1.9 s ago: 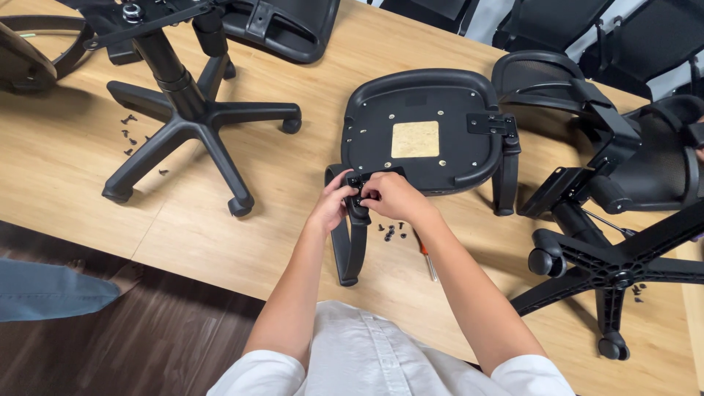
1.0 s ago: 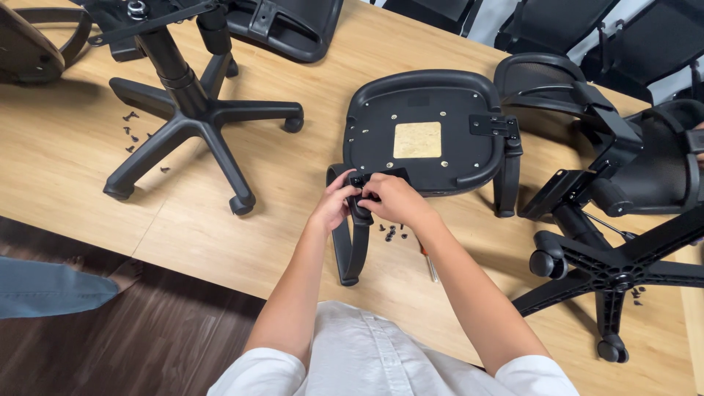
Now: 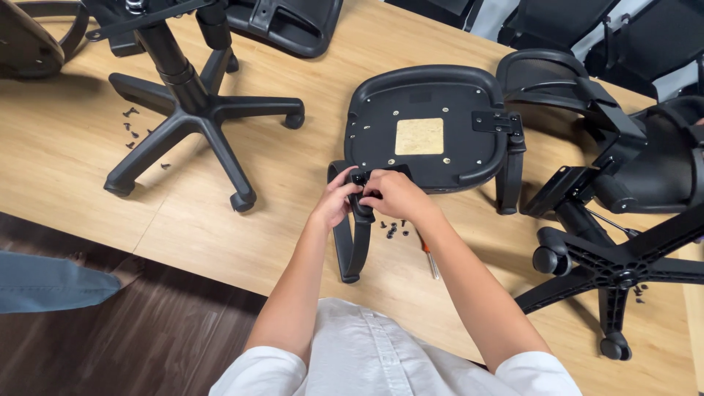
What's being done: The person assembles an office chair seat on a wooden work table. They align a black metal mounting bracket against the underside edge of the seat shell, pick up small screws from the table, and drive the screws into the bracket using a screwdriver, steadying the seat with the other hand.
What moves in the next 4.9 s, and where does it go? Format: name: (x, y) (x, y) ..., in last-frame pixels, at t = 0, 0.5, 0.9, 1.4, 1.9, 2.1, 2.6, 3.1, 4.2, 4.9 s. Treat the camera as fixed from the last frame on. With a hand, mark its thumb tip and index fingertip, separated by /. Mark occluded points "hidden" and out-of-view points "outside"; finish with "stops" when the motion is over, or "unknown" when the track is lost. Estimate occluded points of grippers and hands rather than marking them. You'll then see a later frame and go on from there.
orange and blue screwdriver: (426, 247) (426, 247) (426, 247) (426, 247) (430, 228) (432, 231) (477, 174) (382, 148) (373, 147) (372, 147)
right hand: (363, 203)/(365, 195) (363, 206)/(363, 194) (362, 197)/(367, 186) (424, 214)/(430, 216) (422, 235)/(431, 224) (424, 232)/(429, 218) (466, 173)/(480, 147) (379, 148)/(391, 122) (372, 144)/(374, 107) (365, 137)/(371, 105)

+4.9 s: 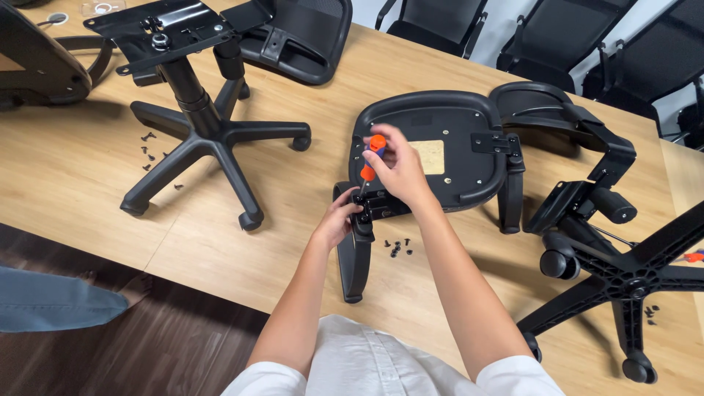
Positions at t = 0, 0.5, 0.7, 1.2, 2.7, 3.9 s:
right hand: (366, 155)/(371, 125) (371, 161)/(373, 132) (368, 160)/(370, 135) (367, 162)/(374, 130) (375, 167)/(373, 136) (367, 165)/(378, 132)

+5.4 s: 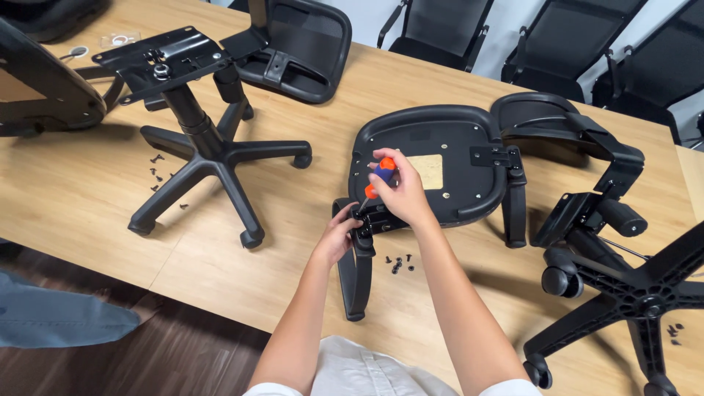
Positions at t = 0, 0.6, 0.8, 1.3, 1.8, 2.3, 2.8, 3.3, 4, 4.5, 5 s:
orange and blue screwdriver: (377, 181) (376, 183) (376, 181) (375, 183) (370, 186) (380, 186) (382, 196) (374, 198) (374, 198) (370, 200) (378, 198)
right hand: (371, 177)/(375, 154) (370, 179)/(372, 155) (375, 182)/(371, 151) (373, 181)/(370, 153) (368, 185)/(365, 160) (382, 186)/(384, 156) (386, 192)/(387, 161) (363, 196)/(367, 166) (369, 193)/(367, 167) (369, 198)/(364, 175) (379, 195)/(377, 160)

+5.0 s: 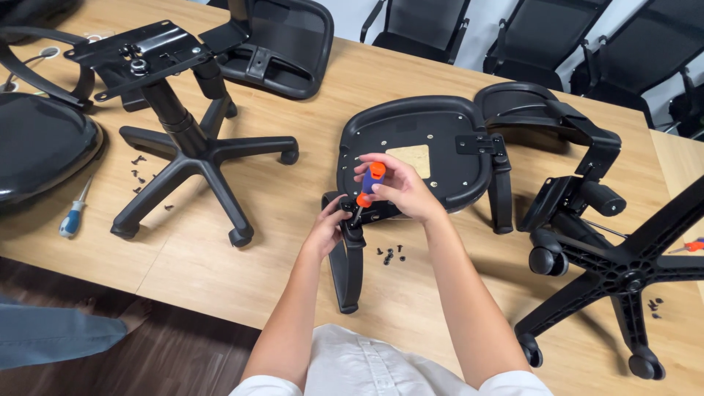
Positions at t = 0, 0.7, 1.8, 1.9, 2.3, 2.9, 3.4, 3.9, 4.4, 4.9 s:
orange and blue screwdriver: (368, 190) (378, 194) (374, 195) (372, 196) (374, 194) (373, 194) (372, 192) (368, 194) (380, 183) (437, 219)
right hand: (370, 187)/(366, 152) (360, 189)/(364, 159) (357, 190)/(358, 162) (363, 190)/(359, 167) (359, 187)/(366, 159) (358, 184)/(365, 158) (357, 187)/(362, 164) (353, 193)/(357, 167) (386, 175)/(386, 153) (421, 206)/(421, 197)

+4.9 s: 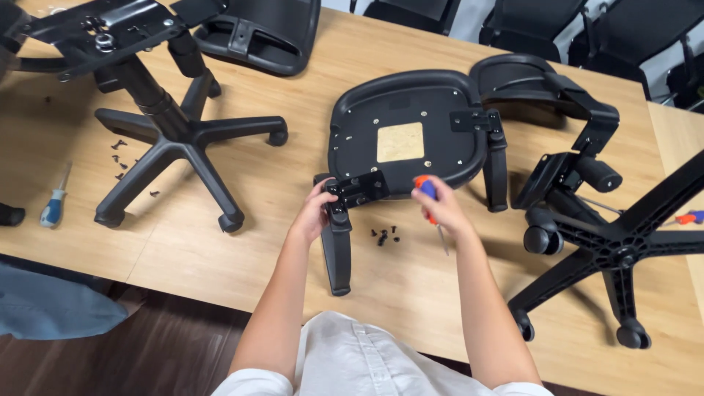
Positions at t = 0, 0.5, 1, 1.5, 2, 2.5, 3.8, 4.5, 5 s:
orange and blue screwdriver: (430, 205) (422, 242) (418, 232) (415, 242) (412, 252) stops
black loop armrest with metal bracket: (340, 232) (336, 233) (333, 236) (336, 236) (335, 234) (335, 236) (337, 236) (321, 227) (308, 208)
black chair seat shell: (407, 134) (407, 134) (407, 134) (407, 134) (407, 134) (407, 134) (407, 134) (414, 145) (420, 154)
small black screw: (397, 239) (397, 239) (397, 239) (397, 239) (397, 239) (401, 243) (415, 193) hidden hidden
left hand: (334, 197)/(335, 178) (329, 199)/(331, 182) (327, 199)/(331, 186) (330, 199)/(335, 186) (330, 198)/(335, 185) (330, 198)/(335, 187) (332, 200)/(334, 186) (313, 184)/(316, 179) (306, 165)/(308, 165)
right hand: (415, 189)/(415, 180) (409, 239)/(421, 226) (405, 234)/(414, 223) (398, 236)/(405, 235) (403, 247)/(401, 239) (402, 248)/(401, 242) (413, 195)/(409, 188) (381, 206)/(378, 220) (387, 198)/(382, 207)

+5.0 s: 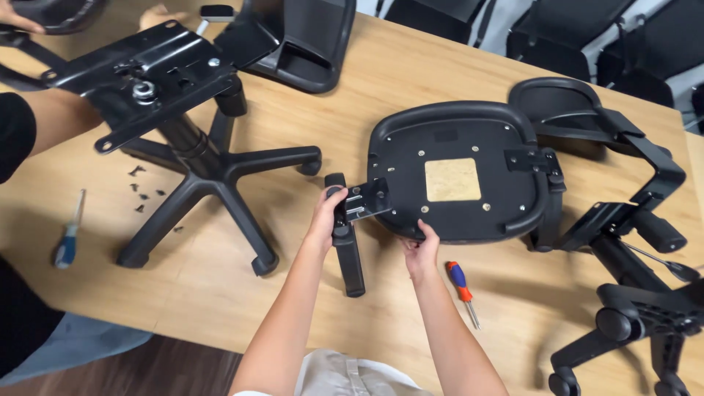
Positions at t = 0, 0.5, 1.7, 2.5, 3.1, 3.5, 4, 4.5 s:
black loop armrest with metal bracket: (345, 235) (335, 203) (342, 195) (344, 200) stops
black chair seat shell: (453, 172) (441, 166) (438, 162) (430, 163) stops
left hand: (345, 189)/(344, 187) (341, 162)/(344, 169) (349, 154)/(359, 159) (353, 166)/(360, 168) stops
right hand: (422, 221)/(415, 229) (426, 227)/(419, 226) (441, 234)/(425, 239) (402, 161)/(403, 157) (384, 161)/(384, 155) (382, 164)/(383, 158) (380, 167)/(379, 155) (382, 167)/(383, 159)

